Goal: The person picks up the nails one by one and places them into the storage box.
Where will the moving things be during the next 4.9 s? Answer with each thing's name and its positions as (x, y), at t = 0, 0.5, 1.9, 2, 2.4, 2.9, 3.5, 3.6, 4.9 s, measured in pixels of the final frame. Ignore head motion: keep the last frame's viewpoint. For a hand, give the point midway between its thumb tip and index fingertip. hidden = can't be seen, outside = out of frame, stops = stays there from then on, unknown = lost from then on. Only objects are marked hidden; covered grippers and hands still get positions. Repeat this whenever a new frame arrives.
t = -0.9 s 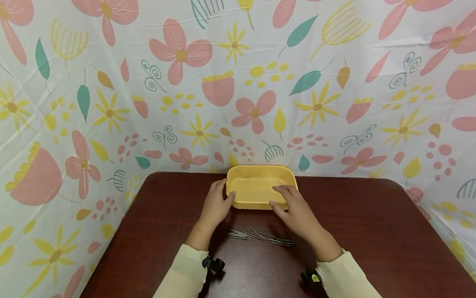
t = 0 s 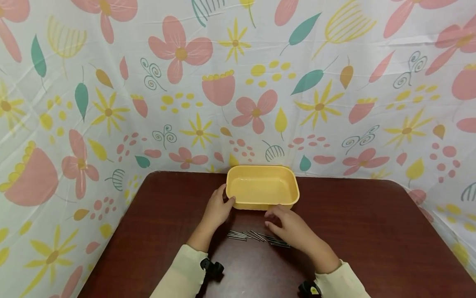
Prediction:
thin metal nail: hidden hidden (261, 233) (261, 233) (261, 234) (260, 230) (262, 216) (263, 214) (273, 187)
right hand: (273, 221) (272, 229) (273, 234) (273, 235) (273, 235) (271, 230) (273, 218) (274, 216) (281, 190)

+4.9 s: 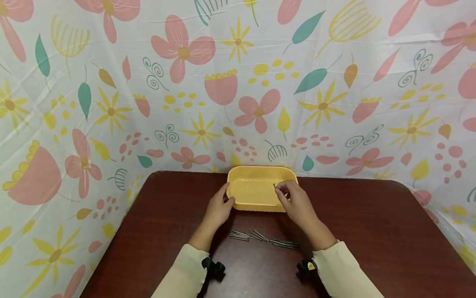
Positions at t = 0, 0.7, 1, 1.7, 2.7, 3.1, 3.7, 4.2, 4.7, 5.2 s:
thin metal nail: (275, 187) (263, 201) (263, 201) hidden hidden hidden hidden hidden hidden hidden
right hand: (284, 190) (284, 183) (284, 184) (279, 196) (269, 227) (268, 233) (269, 234) (269, 236) (269, 237) (268, 233)

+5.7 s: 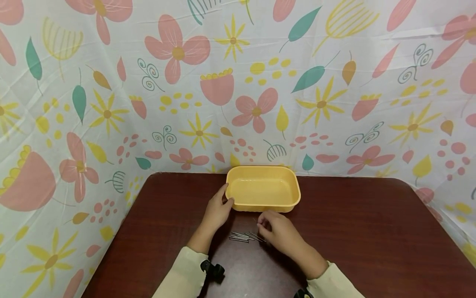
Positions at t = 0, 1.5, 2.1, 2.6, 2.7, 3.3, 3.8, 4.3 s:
thin metal nail: (258, 226) (278, 184) (281, 179) (268, 200) (268, 200) hidden hidden hidden
right hand: (267, 226) (285, 189) (289, 183) (289, 177) (288, 177) (284, 186) (280, 201) (273, 217)

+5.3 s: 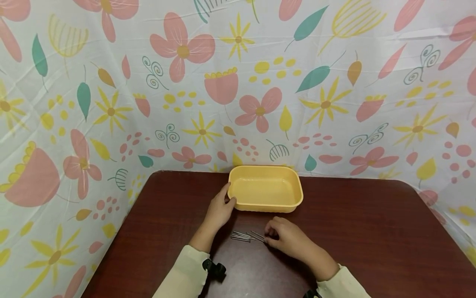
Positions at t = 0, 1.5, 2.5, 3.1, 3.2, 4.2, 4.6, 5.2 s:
thin metal nail: (258, 234) (258, 232) (269, 202) (275, 192) (277, 192) (282, 193) (271, 202) hidden
right hand: (273, 238) (275, 235) (285, 210) (292, 195) (293, 193) (292, 186) (291, 182) (288, 188)

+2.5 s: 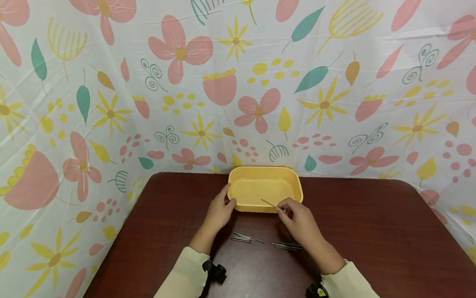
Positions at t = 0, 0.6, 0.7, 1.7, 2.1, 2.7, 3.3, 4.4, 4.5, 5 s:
thin metal nail: (269, 203) (275, 192) (276, 192) (282, 194) (270, 203) hidden hidden hidden hidden hidden
right hand: (284, 211) (292, 195) (292, 193) (292, 187) (290, 182) (288, 189) (283, 203) (271, 238) (271, 240) (270, 244)

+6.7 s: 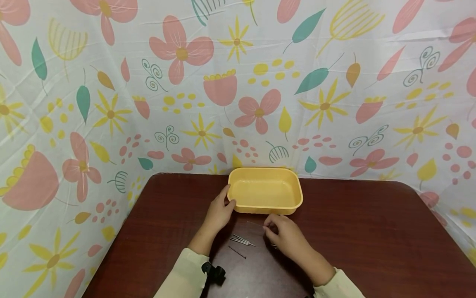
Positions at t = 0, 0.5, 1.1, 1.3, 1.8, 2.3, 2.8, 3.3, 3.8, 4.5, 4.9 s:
thin metal nail: (255, 224) (259, 217) (268, 206) (271, 201) (278, 196) (281, 198) (271, 202) stops
right hand: (272, 229) (276, 219) (282, 206) (285, 201) (290, 194) (291, 192) (288, 188) (282, 196) (272, 211) (257, 238) (251, 251)

